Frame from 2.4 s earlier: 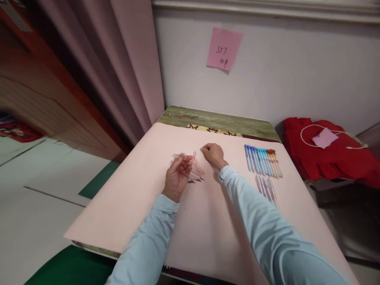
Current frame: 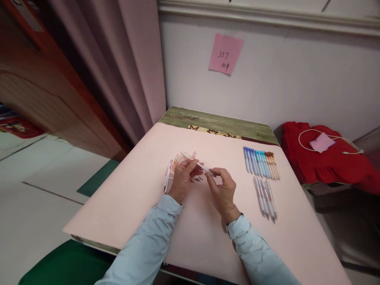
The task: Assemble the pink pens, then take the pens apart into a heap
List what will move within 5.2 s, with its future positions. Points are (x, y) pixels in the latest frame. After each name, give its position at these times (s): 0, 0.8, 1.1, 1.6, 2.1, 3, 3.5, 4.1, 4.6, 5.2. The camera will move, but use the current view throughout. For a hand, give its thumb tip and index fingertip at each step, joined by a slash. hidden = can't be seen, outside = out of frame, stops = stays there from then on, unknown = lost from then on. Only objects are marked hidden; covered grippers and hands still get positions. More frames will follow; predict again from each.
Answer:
right hand: (209, 173)/(210, 173) (206, 175)/(210, 172) (205, 175)/(210, 171) (208, 174)/(207, 177) (207, 174)/(208, 177) (210, 170)/(203, 182) (213, 169)/(206, 181) (206, 175)/(210, 170) (206, 174)/(210, 172) (211, 170)/(204, 177)

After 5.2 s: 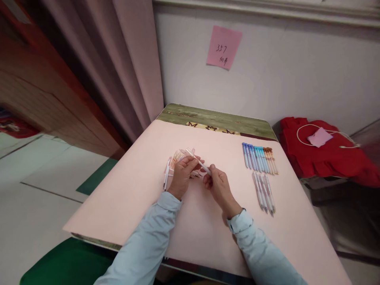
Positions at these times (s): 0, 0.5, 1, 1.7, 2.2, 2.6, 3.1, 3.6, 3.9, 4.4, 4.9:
translucent pen barrel: (207, 169) (206, 167) (212, 166) (208, 167) (208, 167) (208, 167) (208, 167) (216, 163) (214, 168) (213, 168) (209, 168)
pink pen top: (191, 155) (179, 151) (178, 154) (181, 156) (182, 157) (184, 158) (185, 158) (185, 157) (186, 157) (189, 156) (192, 154)
left hand: (199, 159)/(200, 160) (185, 153)/(187, 152) (178, 153)/(179, 151) (182, 156)/(183, 154) (188, 156)/(189, 155) (191, 157)/(191, 156) (190, 157)/(191, 156) (190, 157)/(191, 156) (192, 157)/(194, 157) (202, 162)/(201, 160) (200, 162)/(201, 160)
right hand: (210, 166)/(203, 173) (208, 169)/(210, 170) (214, 154)/(212, 155) (200, 144)/(200, 145) (199, 155)/(202, 150) (201, 156)/(197, 150) (211, 156)/(209, 148) (219, 167)/(218, 166) (215, 170)/(213, 166) (212, 169)/(212, 166) (213, 167)/(209, 174)

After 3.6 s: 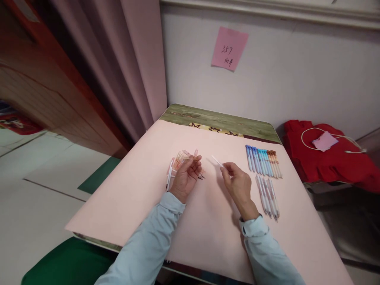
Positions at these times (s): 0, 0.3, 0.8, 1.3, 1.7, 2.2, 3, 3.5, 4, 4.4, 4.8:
translucent pen barrel: (220, 165) (219, 170) (218, 170) (213, 170) (214, 171) (213, 169) (210, 172) stops
pink pen top: (189, 158) (190, 158) (193, 157) (196, 156) stops
left hand: (194, 158)/(194, 157) (196, 158)/(198, 158) (206, 163)/(205, 161) (205, 163)/(205, 162) (203, 163)/(203, 161) (204, 163)/(204, 162) (203, 162)/(204, 163) (204, 162)/(207, 162) (204, 163)/(205, 164) stops
right hand: (223, 169)/(222, 168) (219, 172)/(217, 168) (216, 171)/(216, 168) (217, 169)/(213, 176) (214, 172)/(215, 172) (212, 173)/(214, 170) (209, 174)/(214, 174) (213, 172)/(207, 178) (210, 175)/(210, 175) (213, 171)/(207, 182) (214, 169)/(207, 178)

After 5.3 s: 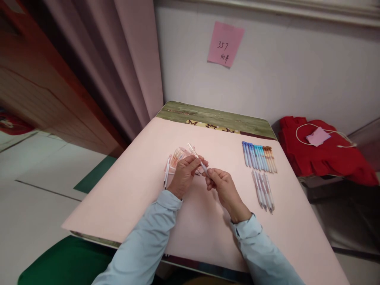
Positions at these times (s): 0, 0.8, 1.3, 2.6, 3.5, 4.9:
translucent pen barrel: (205, 169) (216, 170) (215, 168) (213, 170) stops
pink pen top: (193, 151) (180, 153) (183, 155) (190, 155) stops
left hand: (201, 159)/(203, 161) (186, 151)/(187, 153) (191, 152)/(192, 154) (204, 160)/(204, 163) stops
right hand: (208, 169)/(203, 177) (218, 171)/(220, 173) (215, 169)/(216, 169) (211, 170)/(211, 168) (214, 169)/(211, 175) (209, 169)/(211, 174)

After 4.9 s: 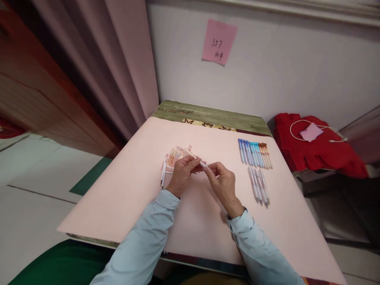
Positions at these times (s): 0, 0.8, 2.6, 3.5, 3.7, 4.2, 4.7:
translucent pen barrel: (205, 167) (204, 164) (254, 194) stops
pink pen top: (188, 154) (194, 151) (250, 176) stops
white pen refill: (163, 174) (163, 174) (163, 174) (165, 172) (170, 178) (170, 186) (170, 186)
translucent pen barrel: hidden hidden hidden (197, 166) (195, 165) (202, 175) (199, 184)
right hand: (205, 167)/(207, 171) (203, 169)/(204, 169) (203, 161)/(199, 162) (198, 164)/(198, 164) (196, 165)/(197, 164) (205, 176)/(206, 174) (195, 184)/(195, 182)

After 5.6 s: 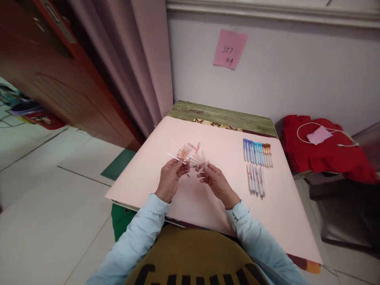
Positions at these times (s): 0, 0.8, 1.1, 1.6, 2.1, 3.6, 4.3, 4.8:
white pen refill: (182, 161) (184, 159) (185, 159) (197, 161) (206, 163) (201, 164) (193, 159) (194, 156)
pink pen top: hidden hidden hidden (178, 156) (178, 156) (170, 147) (179, 151) (183, 149)
left hand: (184, 160)/(183, 161) (190, 159)/(188, 160) (191, 160)/(189, 161) (193, 165)/(192, 160) (173, 162)/(172, 161) (175, 151)/(173, 151) (185, 150)/(185, 152) (190, 149)/(188, 151)
right hand: (205, 166)/(201, 168) (206, 165)/(208, 164) (202, 169)/(203, 169) (200, 174)/(199, 174) (207, 173)/(208, 172) (205, 174)/(205, 173) (203, 171)/(203, 172) (204, 167)/(206, 165)

